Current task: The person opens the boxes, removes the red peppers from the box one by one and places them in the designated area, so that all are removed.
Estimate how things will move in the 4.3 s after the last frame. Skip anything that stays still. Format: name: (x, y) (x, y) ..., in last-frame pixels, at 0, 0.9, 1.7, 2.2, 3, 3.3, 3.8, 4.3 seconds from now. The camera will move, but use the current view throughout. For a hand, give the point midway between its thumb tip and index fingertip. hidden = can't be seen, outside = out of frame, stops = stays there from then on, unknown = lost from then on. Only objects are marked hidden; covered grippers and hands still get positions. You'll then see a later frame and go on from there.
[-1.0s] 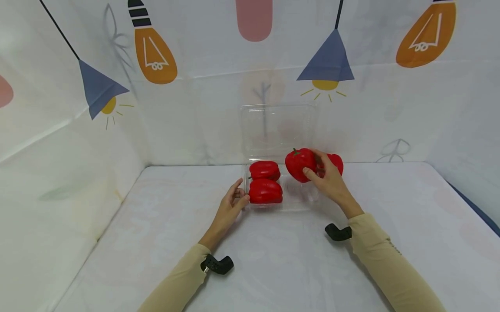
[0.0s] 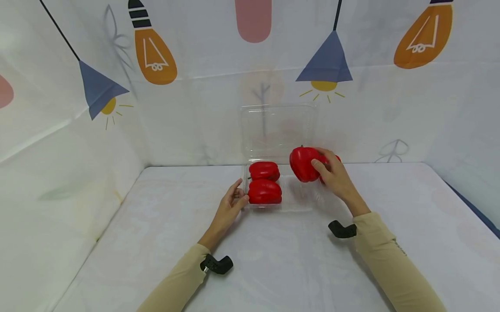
red bell pepper: (306, 164) (311, 161) (327, 156) (335, 153) (346, 152) (348, 154) (349, 156) (354, 155)
right hand: (316, 156) (318, 155) (337, 147) (347, 141) (359, 140) (362, 142) (365, 144) (371, 143)

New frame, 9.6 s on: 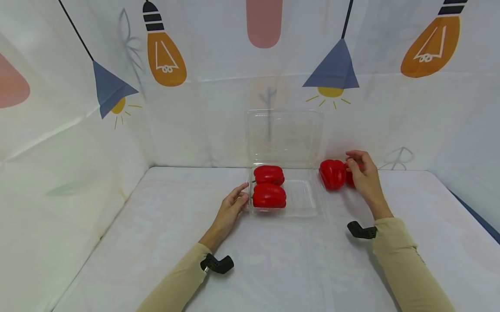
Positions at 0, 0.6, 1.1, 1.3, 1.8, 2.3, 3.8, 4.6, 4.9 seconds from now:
right hand: (354, 157) (332, 163) (320, 168) (314, 171) (300, 181) (287, 192) (279, 198) (279, 194) (280, 194)

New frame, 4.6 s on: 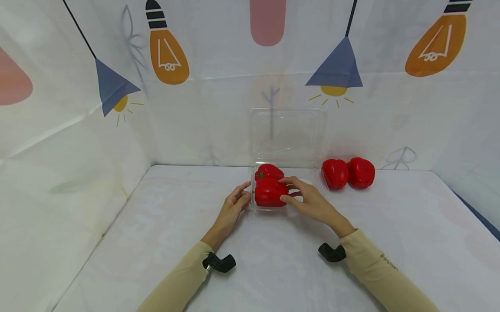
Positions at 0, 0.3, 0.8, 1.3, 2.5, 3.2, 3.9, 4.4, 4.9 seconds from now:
large red bell pepper: (272, 192) (272, 192) (273, 192) (274, 192) (283, 188) (297, 184) (308, 181) (315, 183) (323, 181)
right hand: (282, 193) (282, 193) (283, 192) (283, 190) (289, 189) (300, 185) (314, 182) (319, 183) (328, 180)

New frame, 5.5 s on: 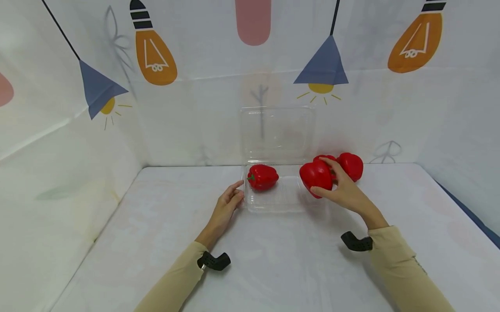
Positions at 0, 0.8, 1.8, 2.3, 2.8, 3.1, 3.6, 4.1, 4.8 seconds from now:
large red bell pepper: (316, 179) (325, 176) (344, 170) (343, 176) (339, 189) (337, 197) (336, 194) stops
right hand: (318, 176) (329, 174) (348, 164) (344, 171) (342, 185) (340, 194) (339, 190) (338, 186) (338, 185)

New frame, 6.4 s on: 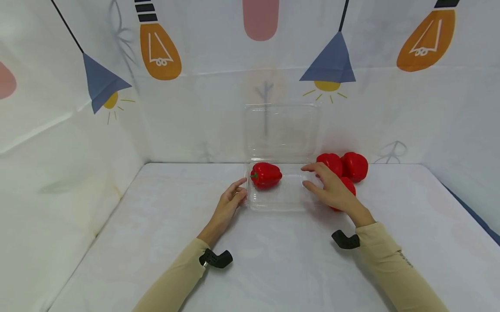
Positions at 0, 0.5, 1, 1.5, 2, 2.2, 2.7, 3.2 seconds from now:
right hand: (305, 179) (292, 180) (281, 180) (267, 177) (259, 175) stops

